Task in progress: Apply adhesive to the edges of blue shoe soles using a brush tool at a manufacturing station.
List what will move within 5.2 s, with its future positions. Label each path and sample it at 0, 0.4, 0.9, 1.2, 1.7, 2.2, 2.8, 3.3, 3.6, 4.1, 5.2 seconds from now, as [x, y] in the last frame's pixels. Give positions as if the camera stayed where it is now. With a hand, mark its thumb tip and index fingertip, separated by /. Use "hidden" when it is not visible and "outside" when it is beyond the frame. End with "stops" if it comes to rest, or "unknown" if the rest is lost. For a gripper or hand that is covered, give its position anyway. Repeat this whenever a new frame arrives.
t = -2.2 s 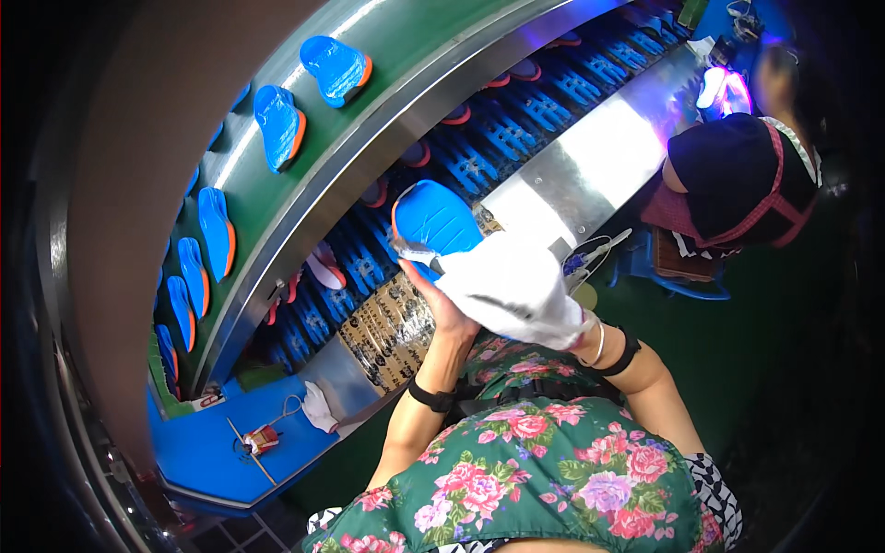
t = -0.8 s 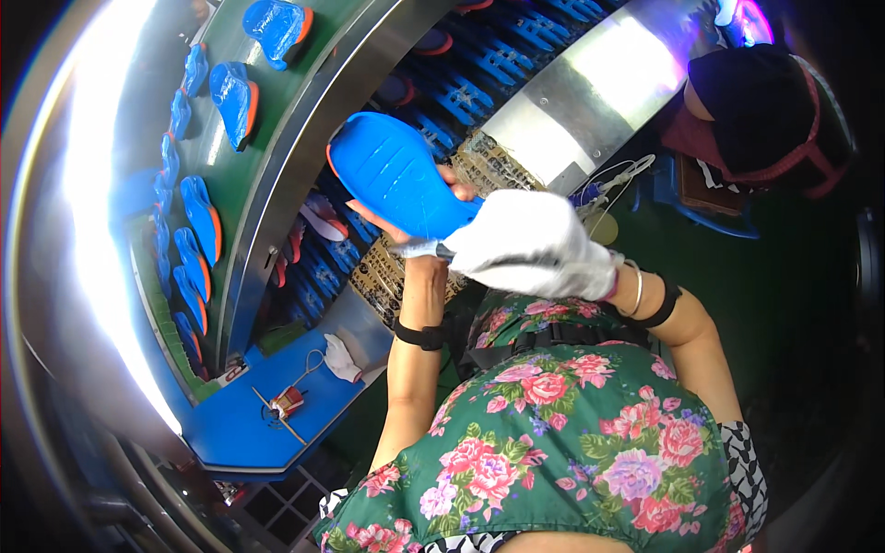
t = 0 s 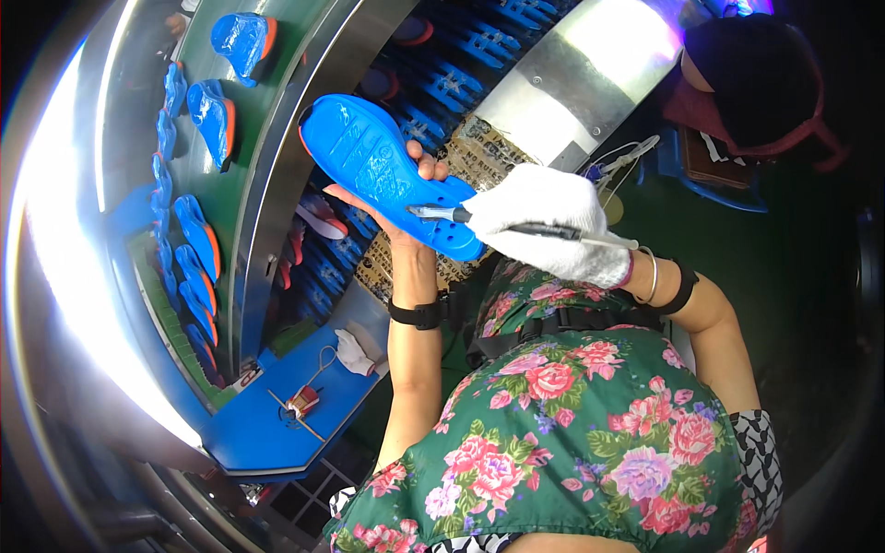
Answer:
blue shoe sole with orange trim: [387, 177] [410, 161] [447, 158] [475, 170] [478, 144] [479, 140] [463, 138] [433, 121] [422, 110] [420, 105] [497, 72]
black-handled glue brush: [484, 220] [486, 240] [514, 234] [532, 149] [548, 166] [512, 115] [506, 136] [502, 175] [506, 190] [526, 167] [536, 194]
left hand: [322, 198]/[392, 133] [327, 162]/[429, 111] [372, 134]/[470, 121] [450, 152]/[491, 135] [413, 169]/[477, 133] [443, 159]/[490, 125] [439, 163]/[492, 129] [407, 146]/[484, 96] [392, 145]/[469, 85] [377, 136]/[457, 83] [427, 107]/[515, 77]
right hand: [493, 245]/[481, 232] [501, 266]/[487, 257] [521, 244]/[514, 237] [537, 160]/[531, 147] [549, 180]/[542, 165] [539, 145]/[519, 120] [525, 167]/[509, 147] [526, 191]/[514, 176] [523, 208]/[514, 197] [536, 192]/[530, 170] [556, 219]/[551, 212]

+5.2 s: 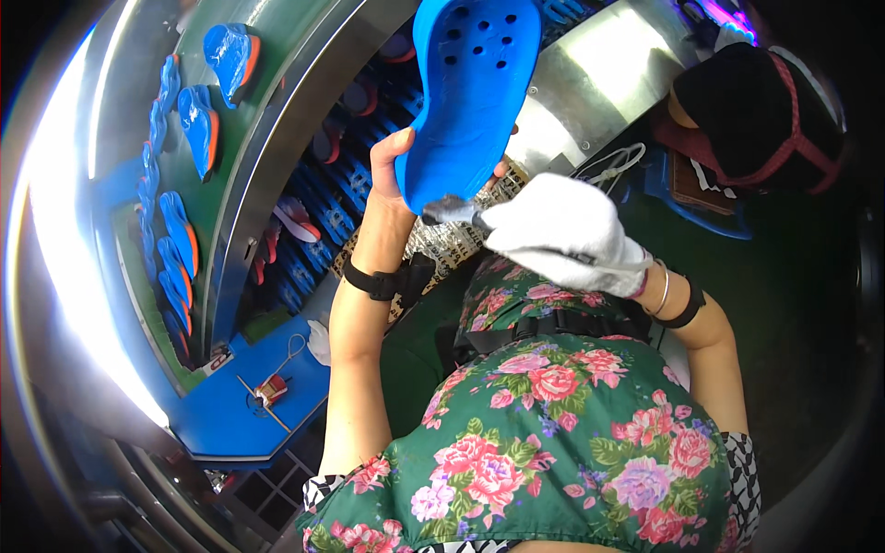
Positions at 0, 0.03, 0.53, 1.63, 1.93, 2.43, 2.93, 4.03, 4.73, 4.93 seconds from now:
blue shoe sole with orange trim: [463, 104] [463, 104] [474, 114] outside stops
blue shoe sole with orange trim: hidden hidden hidden hidden hidden hidden hidden [477, 197] [476, 173] [466, 172]
black-handled glue brush: [495, 228] [495, 236] [543, 137] [565, 154] [554, 148] [551, 153] [554, 145] [516, 166] [490, 174] [485, 173]
left hand: [396, 132]/[494, 101] [396, 131]/[495, 98] [421, 116]/[498, 105] [260, 44]/outside outside unknown
right hand: [512, 253]/[507, 247] [510, 255]/[504, 251] [550, 153]/[540, 131] [571, 158]/[569, 148] [555, 153]/[548, 142] [542, 159]/[536, 149] [542, 149]/[534, 139] [522, 187]/[512, 160] [513, 185]/[504, 171] [506, 203]/[481, 186]

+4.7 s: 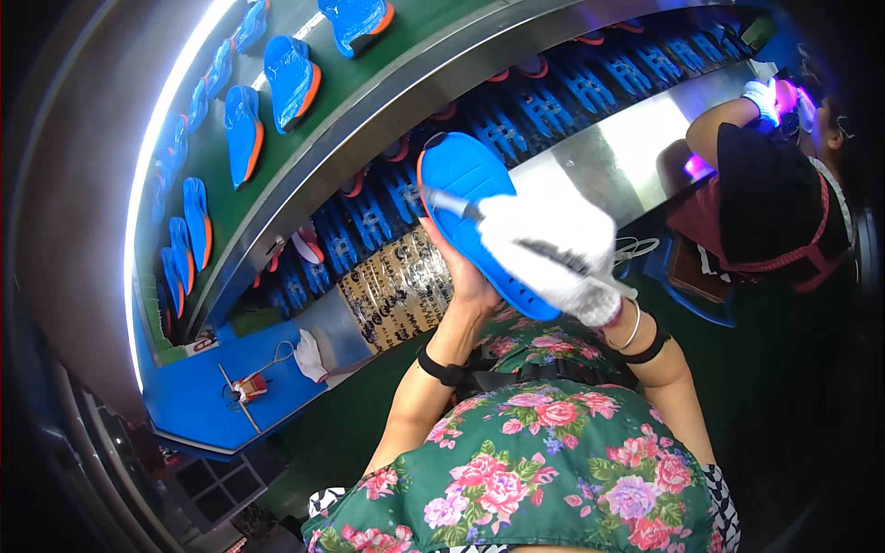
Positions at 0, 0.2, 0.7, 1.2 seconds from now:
blue shoe sole with orange trim: [481, 221] [473, 220] [458, 217] [452, 212]
black-handled glue brush: [491, 221] [487, 219] [490, 246] [494, 250]
left hand: [416, 219]/[480, 184] [408, 216]/[476, 184] [389, 223]/[460, 190] [386, 210]/[477, 191]
right hand: [509, 236]/[503, 220] [500, 251]/[480, 229] [506, 271]/[494, 253] [504, 279]/[492, 266]

